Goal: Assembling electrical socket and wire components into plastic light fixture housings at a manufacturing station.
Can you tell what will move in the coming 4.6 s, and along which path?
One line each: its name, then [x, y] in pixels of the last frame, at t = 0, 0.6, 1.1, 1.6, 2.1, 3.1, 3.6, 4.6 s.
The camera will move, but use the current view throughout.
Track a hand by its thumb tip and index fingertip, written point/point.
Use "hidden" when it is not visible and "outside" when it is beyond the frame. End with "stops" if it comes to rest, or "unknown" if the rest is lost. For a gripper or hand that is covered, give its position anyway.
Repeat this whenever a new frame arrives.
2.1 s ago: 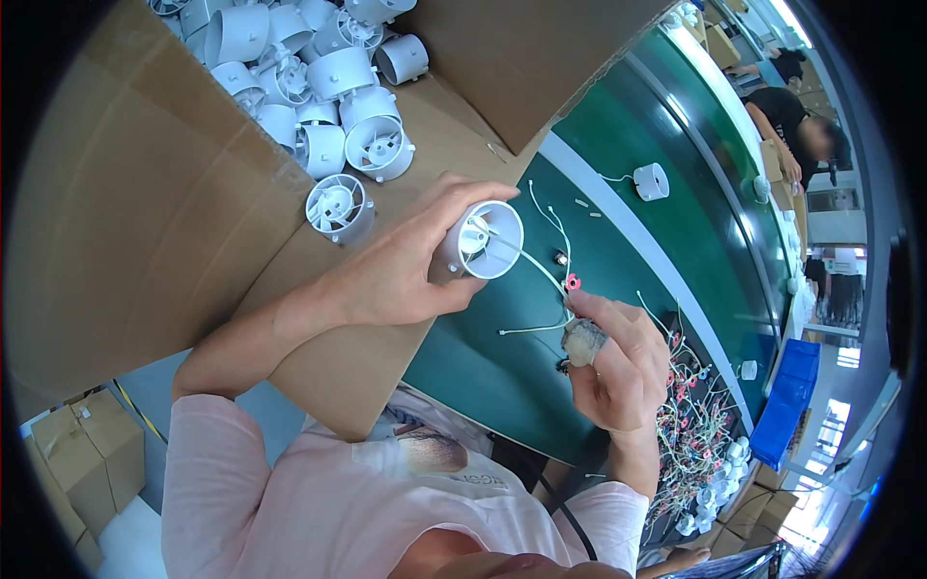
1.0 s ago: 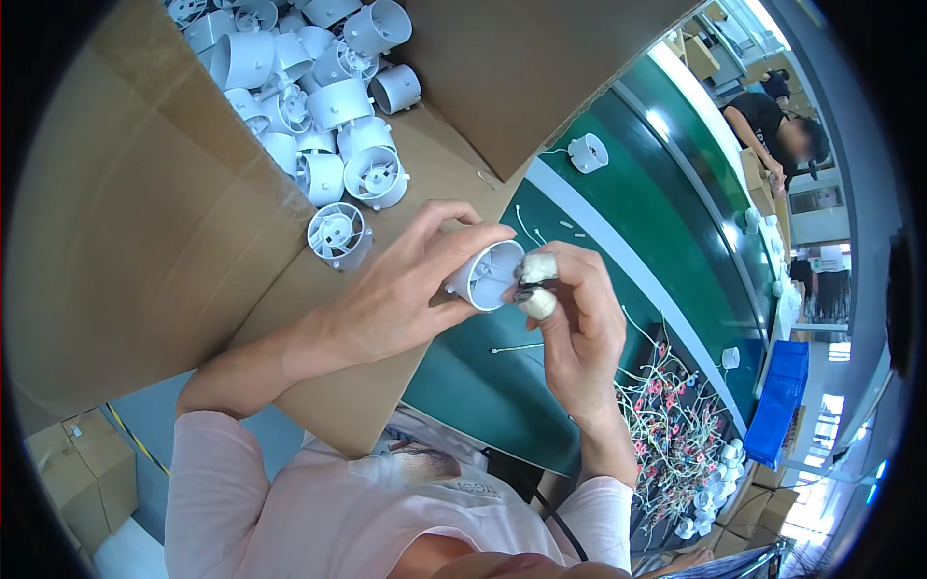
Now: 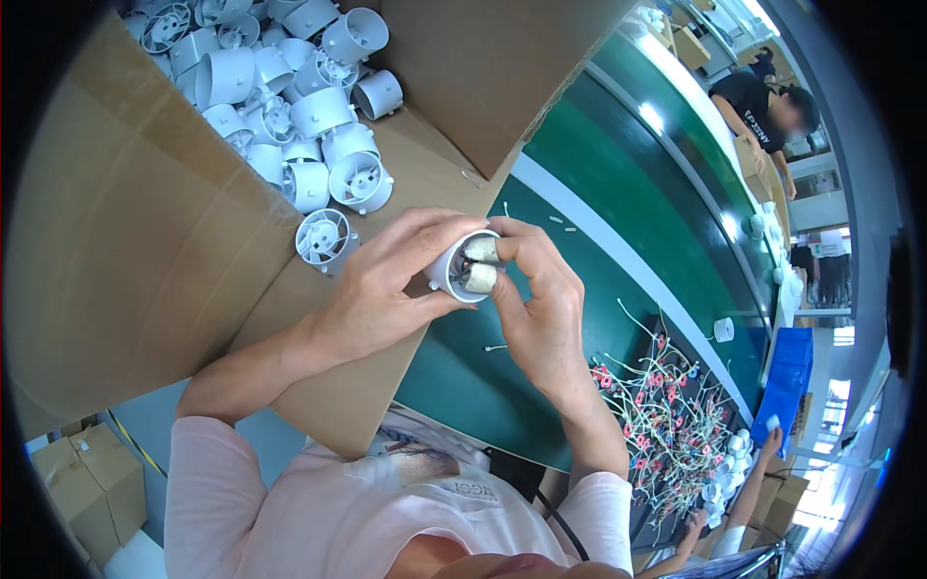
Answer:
white plastic housing: [465, 266] [602, 192] [602, 192] [602, 192] [602, 192] hidden hidden hidden
white plastic housing: [359, 182] [379, 189] [442, 250] [449, 271] [440, 252] [451, 260] [465, 280] [461, 276]
small coil component with wire: [534, 272] [534, 272] [575, 261] [638, 266] [595, 243] [489, 255] [509, 269] [478, 279]
left hand: [464, 296]/[483, 219] [376, 225]/[370, 206] [445, 278]/[455, 229] [462, 317]/[474, 235] [454, 296]/[451, 217] [442, 294]/[456, 200] [459, 317]/[471, 227] [463, 309]/[483, 242]
right hand: [489, 275]/[490, 248] [607, 234]/[604, 222] [575, 271]/[575, 248] [658, 281]/[633, 225] [608, 269]/[607, 225] [498, 270]/[482, 233] [503, 293]/[499, 250] [487, 300]/[488, 273]

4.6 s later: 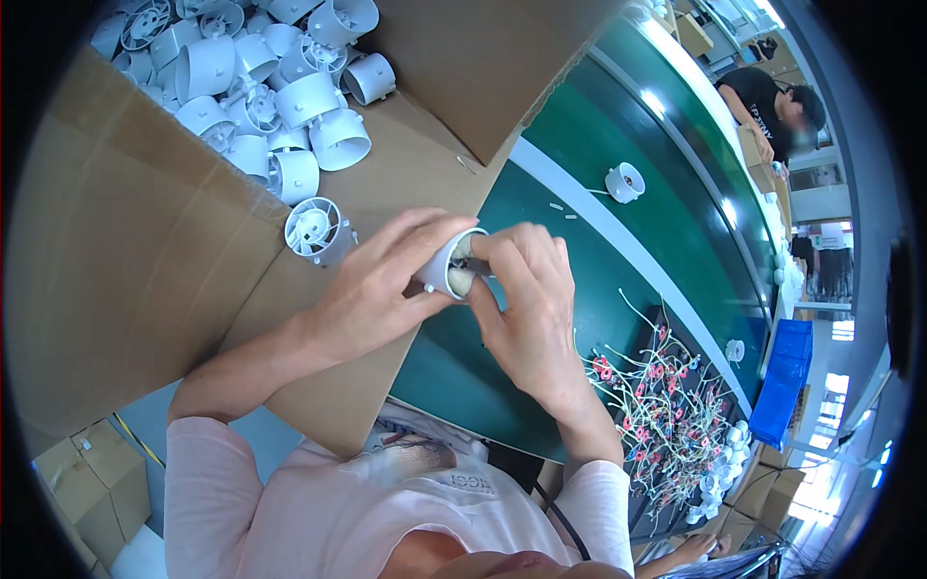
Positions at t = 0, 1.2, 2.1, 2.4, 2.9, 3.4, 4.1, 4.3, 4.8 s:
white plastic housing: [452, 263] [616, 174] [616, 174] [616, 174] hidden hidden hidden hidden hidden
white plastic housing: [317, 230] [421, 233] [455, 265] [446, 264] [427, 251] [420, 237] [421, 242] [421, 248] [429, 258]
small coil component with wire: [463, 265] [616, 171] [616, 171] [616, 171] hidden hidden hidden hidden hidden
small coil component with wire: hidden [548, 286] [627, 267] [636, 274] [536, 364] [477, 350] [494, 344] [525, 304] [487, 255]
left hand: [451, 296]/[470, 228] [398, 275]/[413, 235] [433, 304]/[456, 200] [430, 312]/[458, 212] [433, 292]/[445, 201] [430, 285]/[434, 189] [420, 284]/[440, 204] [416, 287]/[446, 209] [433, 297]/[437, 215]
right hand: [475, 287]/[475, 259] [573, 268]/[577, 257] [634, 274]/[626, 228] [645, 297]/[644, 243] [531, 356]/[525, 335] [468, 341]/[471, 328] [509, 339]/[482, 316] [536, 299]/[499, 284] [492, 280]/[482, 229]

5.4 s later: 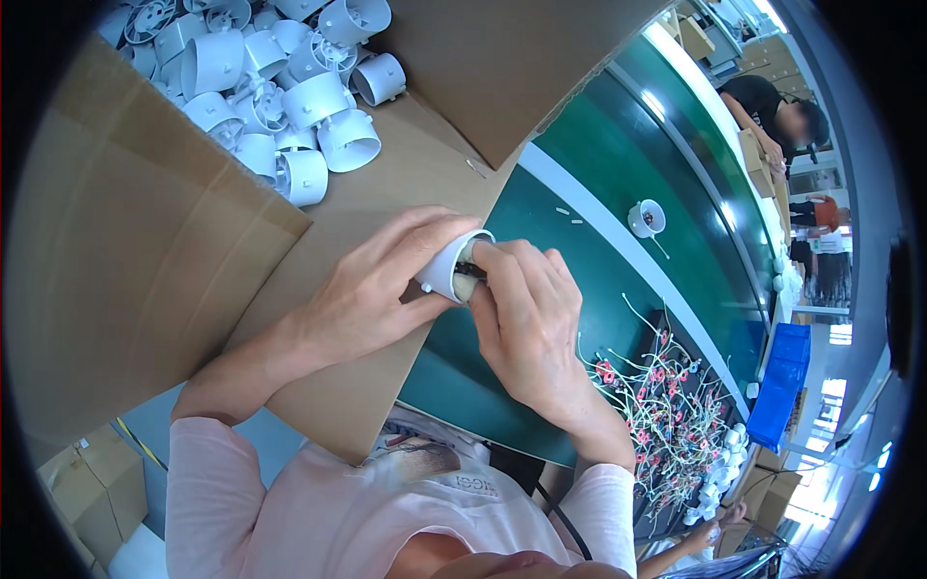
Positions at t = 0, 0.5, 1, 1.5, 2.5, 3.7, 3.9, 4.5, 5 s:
white plastic housing: [455, 266] [455, 260] [534, 148] [540, 115] hidden hidden hidden hidden hidden
white plastic housing: [317, 98] [317, 98] [321, 89] [444, 213] [459, 282] [451, 260] [454, 249] [470, 260] [471, 265]
small coil component with wire: [468, 269] [457, 252] hidden hidden hidden hidden hidden hidden hidden
small coil component with wire: [557, 317] [557, 317] [557, 317] [558, 313] [611, 198] [551, 208] [522, 255] [476, 268] [470, 264]
left hand: [448, 294]/[472, 223] [466, 304]/[480, 228] [351, 147]/[369, 118] [428, 233]/[450, 194] [461, 332]/[488, 236] [451, 312]/[484, 226] [458, 304]/[483, 218] [459, 292]/[490, 216] [464, 297]/[486, 221]
right hand: [488, 290]/[478, 257] [488, 278]/[485, 248] [572, 131]/[574, 116] [559, 317]/[558, 301] [645, 224]/[622, 167] [566, 234]/[570, 189] [534, 283]/[545, 242] [496, 282]/[502, 254] [487, 276]/[500, 252]

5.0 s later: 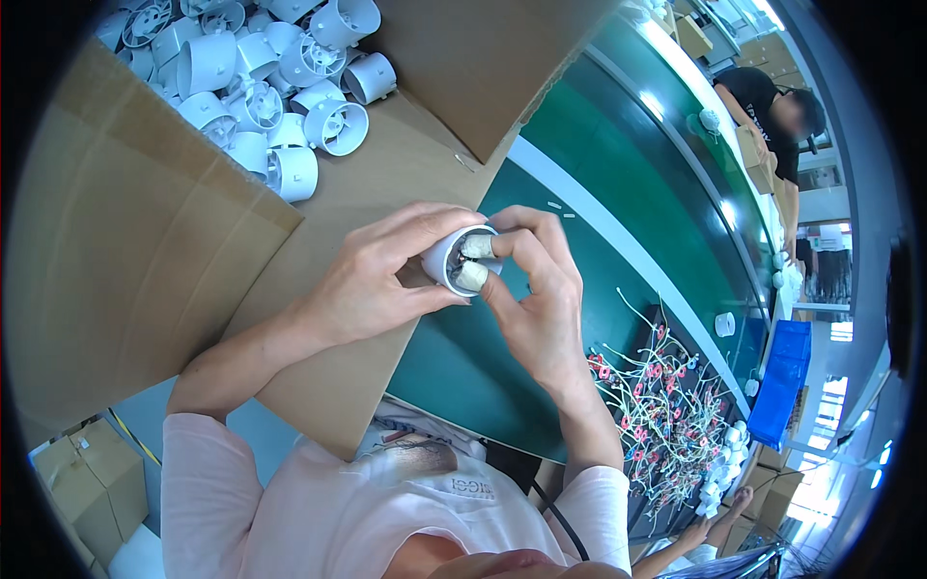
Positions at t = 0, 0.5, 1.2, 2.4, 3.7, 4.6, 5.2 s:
white plastic housing: [462, 261] [479, 239] [570, 134] hidden hidden hidden hidden
white plastic housing: [336, 126] [336, 126] [429, 175] [460, 243] [463, 240] [477, 246] [583, 133]
white plastic housing: [345, 22] [345, 22] [345, 22] [345, 22] [345, 22] [345, 22] outside
small coil component with wire: [461, 261] [485, 237] [572, 133] hidden hidden hidden hidden
small coil component with wire: hidden hidden [572, 381] [588, 341] [491, 253] [481, 252] [563, 181]
left hand: [457, 293]/[477, 217] [444, 263]/[470, 187] [412, 203]/[425, 174] [466, 281]/[466, 195] [460, 278]/[474, 196] [468, 274]/[482, 198] [393, 65]/[397, 1]
right hand: [480, 272]/[492, 248] [496, 237]/[500, 223] [563, 389]/[563, 374] [574, 321]/[588, 303] [511, 270]/[504, 236] [494, 252]/[494, 227] [587, 124]/[590, 111]

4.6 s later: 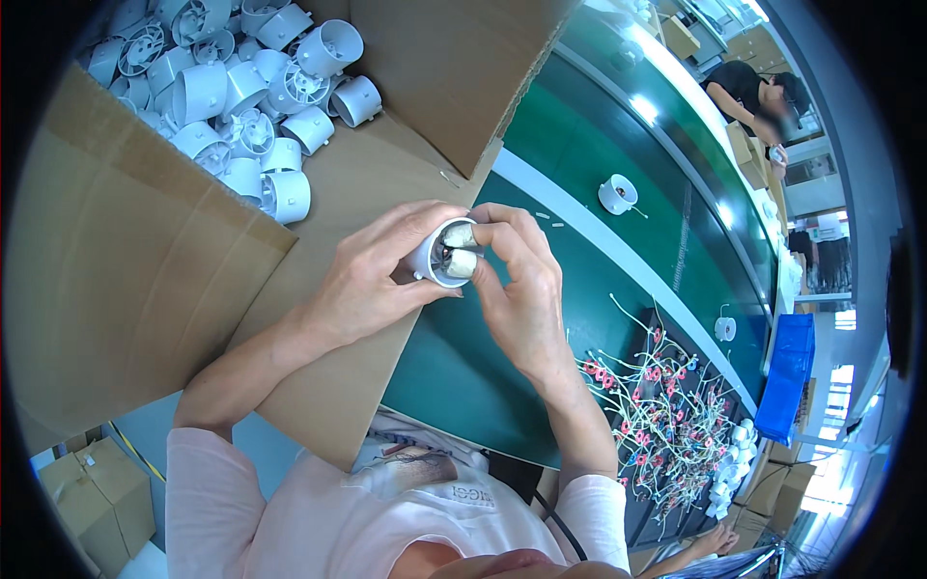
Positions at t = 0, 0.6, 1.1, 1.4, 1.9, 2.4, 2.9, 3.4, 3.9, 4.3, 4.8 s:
white plastic housing: [446, 252] [554, 143] [572, 158] [572, 158] [572, 158] hidden hidden hidden hidden hidden hidden
white plastic housing: [330, 48] [332, 24] [390, 125] [409, 150] [415, 151] [418, 155] [420, 156] [423, 153] [419, 162] [416, 154] [420, 162]
small coil component with wire: [446, 255] [524, 187] [568, 151] [568, 151] [568, 151] hidden hidden hidden hidden hidden hidden
bunch of wired coil components: hidden hidden [658, 385] [659, 384] [654, 372] [624, 343] [588, 335] stops
small cluster of wired coil components: hidden hidden hidden hidden hidden hidden [660, 354] [662, 336] [621, 317] [630, 327] [630, 327]
left hand: [450, 284]/[457, 211] [374, 94]/[372, 34] [388, 168]/[397, 153] [401, 182]/[408, 172] [407, 184]/[415, 174] [409, 188]/[420, 179] [412, 190]/[422, 181] [416, 184]/[425, 178] [425, 189]/[431, 183] [427, 196]/[432, 188] [424, 201]/[433, 187]
right hand: [475, 262]/[471, 238] [564, 136]/[566, 122] [664, 413]/[683, 396] [651, 395]/[678, 383] [668, 368]/[675, 361] [592, 301]/[598, 287] [684, 360]/[700, 354] [658, 343]/[672, 338] [623, 322]/[632, 308] [640, 400]/[661, 397] [658, 377]/[663, 377]

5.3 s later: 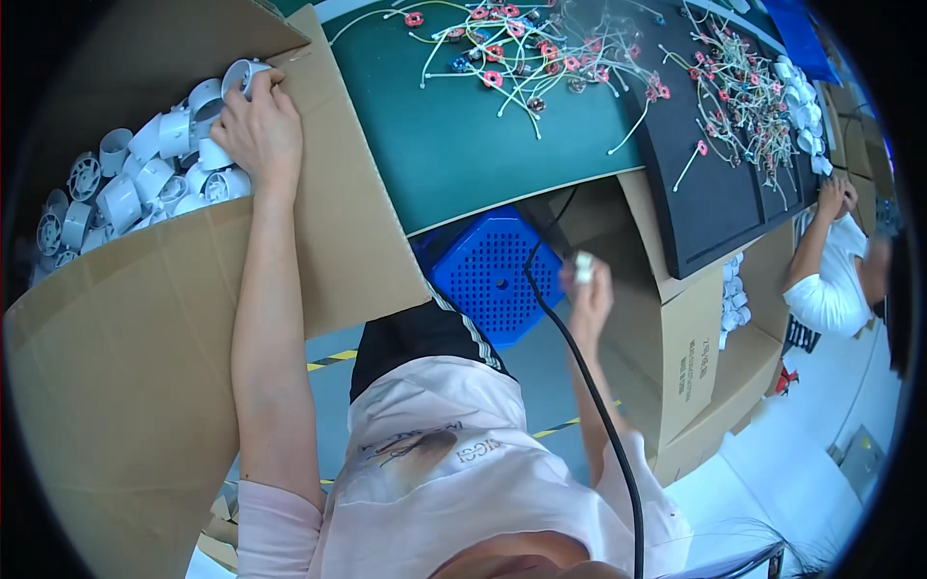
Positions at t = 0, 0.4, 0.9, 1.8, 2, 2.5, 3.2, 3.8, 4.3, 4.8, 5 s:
white plastic housing: [246, 83] [241, 83] [249, 82] [256, 87] [266, 85] [279, 88] [316, 74] [336, 53] [334, 61] [324, 42] [313, 53]
blue plastic stool: [495, 278] [483, 267] [485, 256] hidden hidden hidden hidden hidden hidden hidden hidden
small coil component with wire: [413, 19] [413, 19] [413, 19] [413, 19] [413, 19] [396, 15] outside outside outside outside outside
left hand: [273, 89]/[273, 75] [267, 92]/[266, 79] [271, 91]/[271, 76] [281, 98]/[266, 75] [294, 94]/[269, 79] [302, 97]/[284, 84] [361, 81]/[287, 53] [393, 61]/[295, 28] [385, 57]/[296, 44] [362, 69]/[287, 13] [351, 81]/[288, 17]
right hand: [578, 277]/[571, 267] [524, 310]/[515, 309] [500, 252]/[490, 256] [630, 142]/[620, 158] [447, 33]/[439, 19] [407, 20]/[394, 13] outside outside outside outside outside

